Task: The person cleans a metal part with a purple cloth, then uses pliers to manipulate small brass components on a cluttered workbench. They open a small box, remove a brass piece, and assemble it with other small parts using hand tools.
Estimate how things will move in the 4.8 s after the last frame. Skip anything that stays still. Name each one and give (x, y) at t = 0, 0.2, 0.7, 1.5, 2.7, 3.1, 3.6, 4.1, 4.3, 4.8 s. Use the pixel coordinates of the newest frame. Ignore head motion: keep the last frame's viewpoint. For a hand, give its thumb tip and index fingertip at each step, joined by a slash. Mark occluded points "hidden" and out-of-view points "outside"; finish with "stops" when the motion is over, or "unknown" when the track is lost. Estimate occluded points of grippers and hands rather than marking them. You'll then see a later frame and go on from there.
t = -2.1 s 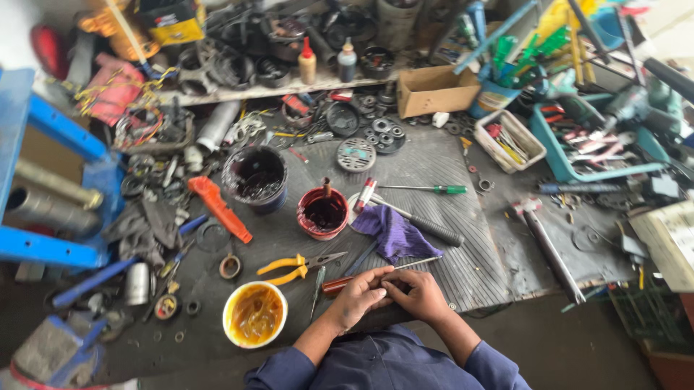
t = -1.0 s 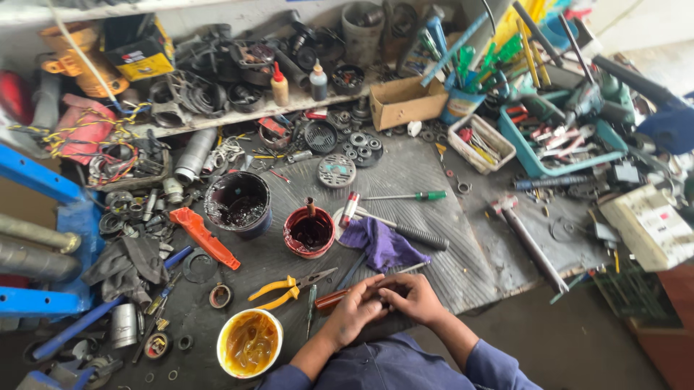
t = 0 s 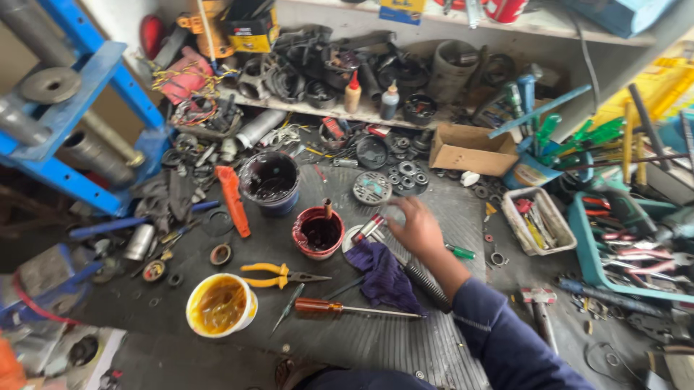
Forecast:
purple cloth: (384, 275) (384, 275) (384, 275) (332, 290) (366, 342) (369, 346) (369, 346) (373, 337) (352, 312) (366, 363)
red and white headed mallet: (403, 263) (403, 263) (403, 263) (399, 262) (446, 286) (455, 292) stops
thin blue hand tool: (344, 288) (344, 288) (344, 288) (344, 288) (344, 288) (366, 277) (393, 291) (419, 298) (392, 314) (380, 359)
left hand: outside (351, 354)/(358, 332) (335, 344)/(340, 335) (318, 298)/(332, 282) (353, 337)/(351, 323) (344, 301)/(342, 289) (373, 306)/(368, 301) (360, 348)/(363, 329) (347, 313)/(346, 303) (367, 325)/(356, 345)
right hand: (385, 218)/(387, 201) (376, 209)/(373, 186) (380, 208)/(383, 192) (415, 294)/(427, 278) (461, 327)/(474, 312) (438, 316)/(440, 302) (406, 329)/(399, 318) (424, 316)/(422, 308) (405, 335)/(405, 323) (387, 372)/(381, 358)

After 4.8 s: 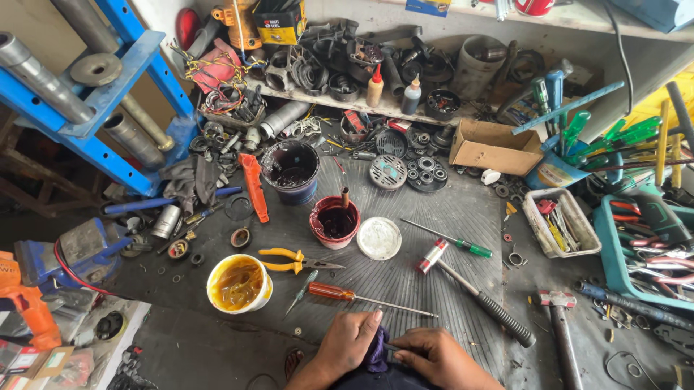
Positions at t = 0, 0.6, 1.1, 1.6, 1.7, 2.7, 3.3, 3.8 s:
purple cloth: (376, 350) (358, 324) (342, 315) stops
thin blue hand tool: (390, 348) (421, 300) (430, 302) (439, 303) stops
round white lid: (378, 238) (378, 238) (376, 238) (310, 286) (268, 286) (252, 288) (254, 290) (257, 290)
white tub of yellow grease: (239, 284) (239, 284) (239, 284) (239, 284) (239, 284) (239, 284) (246, 292) (253, 293)
left hand: (379, 314)/(367, 333) (364, 330)/(359, 304) (348, 339)/(348, 327) (220, 297)/(227, 291) (204, 288)/(209, 278) (230, 286)/(233, 270) (236, 277)/(238, 279) (241, 265)/(240, 277)
right hand: (396, 361)/(391, 347) (420, 302)/(426, 275) (364, 258)/(389, 211) (299, 317)/(330, 254) (266, 323)/(285, 254) (257, 297)/(286, 272) (272, 277)/(271, 275) (271, 269)/(270, 275)

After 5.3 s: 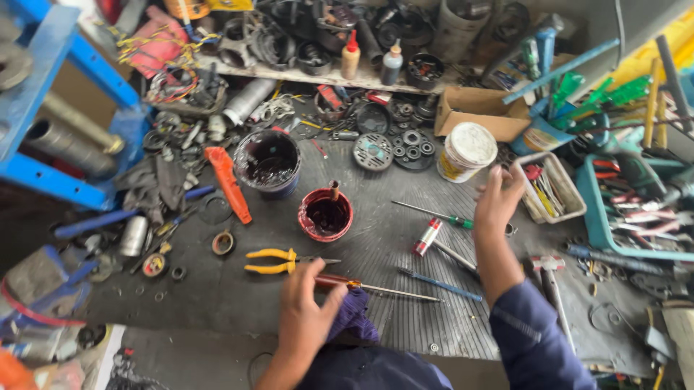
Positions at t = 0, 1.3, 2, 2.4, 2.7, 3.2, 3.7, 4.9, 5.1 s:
purple cloth: (352, 315) (352, 315) (331, 321) (381, 280) (383, 244) (433, 249) (429, 264) (383, 320) (376, 331)
blue tub of black grease: (268, 164) (251, 129) stops
red grease tub with stick: (325, 214) (307, 119) stops
yellow-handled pliers: (288, 261) (288, 261) (289, 266) (309, 273) (352, 290) (398, 292) (384, 285) (218, 268) (214, 274)
left hand: (341, 289)/(319, 263) (266, 150)/(188, 106) (282, 287)/(285, 251) (295, 285)/(315, 283) (333, 301)/(352, 292) (385, 310)/(388, 284) (379, 293)/(384, 267) (232, 306)/(218, 273) (241, 314)/(240, 287)
right hand: (486, 165)/(501, 157) (281, 137)/(345, 95) (337, 319)/(351, 296) (398, 288)/(399, 275) (392, 265)/(387, 248) (448, 250)/(442, 240) (446, 282)/(439, 259) (410, 333)/(393, 301) (398, 347)/(395, 314)

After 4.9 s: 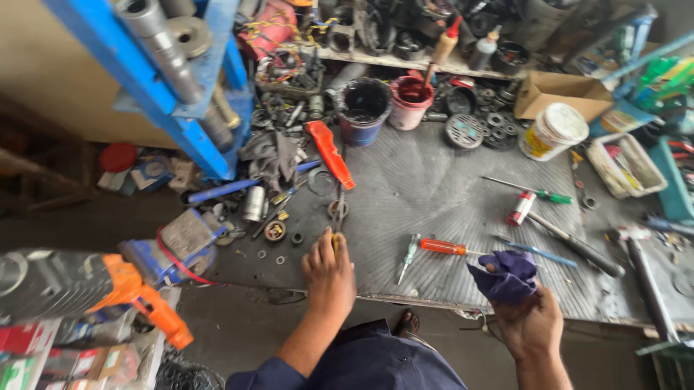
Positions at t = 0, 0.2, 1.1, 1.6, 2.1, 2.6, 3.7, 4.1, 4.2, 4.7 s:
purple cloth: (504, 276) (496, 287) (409, 224) (377, 221) (377, 221) (425, 246) (418, 249) (423, 237) (426, 236) (377, 217)
orange-handled screwdriver: (461, 249) (461, 249) (461, 249) (461, 249) (461, 249) (461, 249) (461, 249) (474, 249) (479, 253) (519, 265)
small clear tester screwdriver: (409, 257) (409, 257) (409, 257) (408, 256) (425, 274) (446, 272) (472, 246) (459, 263) (470, 265) (508, 268)
small black ring cap: (297, 238) (297, 238) (292, 251) (282, 295) hidden hidden hidden hidden hidden hidden
left hand: (354, 266)/(344, 235) (370, 272)/(373, 246) (300, 255)/(291, 251) (290, 298)/(285, 287) (351, 260)/(352, 241) (418, 253)/(418, 238) (415, 279)/(406, 245) (421, 262)/(418, 237) (420, 257)/(421, 234) (380, 235)/(375, 224)
right hand: (534, 286)/(509, 261) (521, 299)/(510, 273) (423, 232)/(424, 219) (397, 265)/(417, 268) (420, 288)/(411, 284) (446, 296)/(439, 293) (484, 263)/(487, 257) (476, 268)/(477, 262) (483, 265)/(484, 258) (520, 281)/(521, 273)

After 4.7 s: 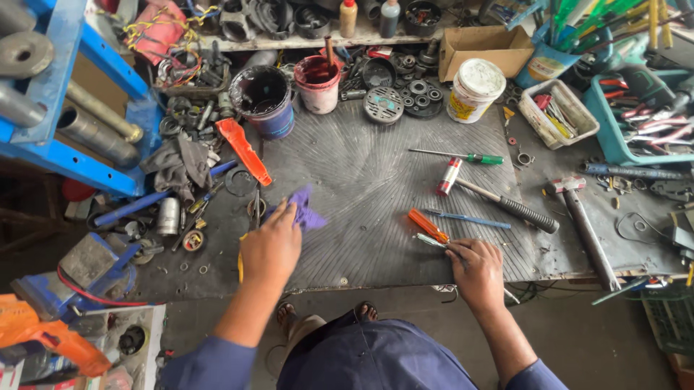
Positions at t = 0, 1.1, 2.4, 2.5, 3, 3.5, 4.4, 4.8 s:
purple cloth: (297, 210) (328, 273) (359, 241) (379, 221) (316, 245) (287, 225) (287, 225) (277, 219)
orange-handled screwdriver: (442, 237) (365, 208) stops
green-handled screwdriver: (468, 157) (468, 157) (440, 184) (415, 227) (418, 255) (370, 227) stops
small clear tester screwdriver: (433, 242) (346, 228) stops
small black ring cap: hidden hidden hidden hidden hidden hidden (67, 375) (149, 334)
left hand: (297, 229)/(294, 218) (317, 289)/(325, 268) (349, 255)/(348, 214) (364, 253)/(377, 218) (307, 241)/(305, 236) (269, 254)/(267, 248) (55, 385)/(77, 355) (135, 330)/(163, 310)
right hand: (449, 253)/(450, 245) (383, 230)/(395, 227) (451, 194)/(458, 189) (429, 229)/(438, 223) (429, 259)/(431, 258) (388, 239)/(383, 223) (94, 387)/(79, 371) (247, 248)/(270, 225)

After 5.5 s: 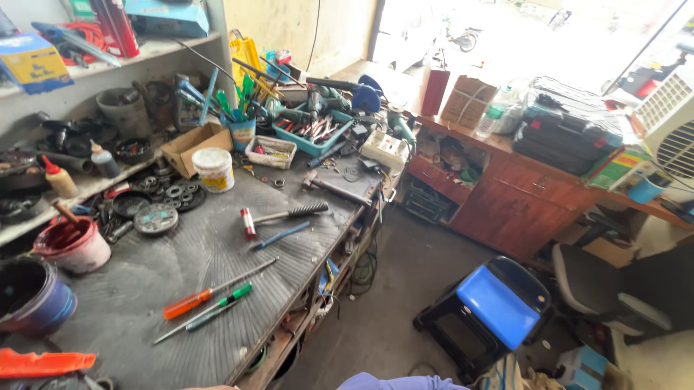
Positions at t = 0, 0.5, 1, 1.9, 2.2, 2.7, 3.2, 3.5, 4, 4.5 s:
purple cloth: hidden hidden hidden outside (203, 329) (171, 368) stops
left hand: (124, 327)/(140, 300) (152, 224)/(156, 206) (72, 253)/(85, 218) outside unknown

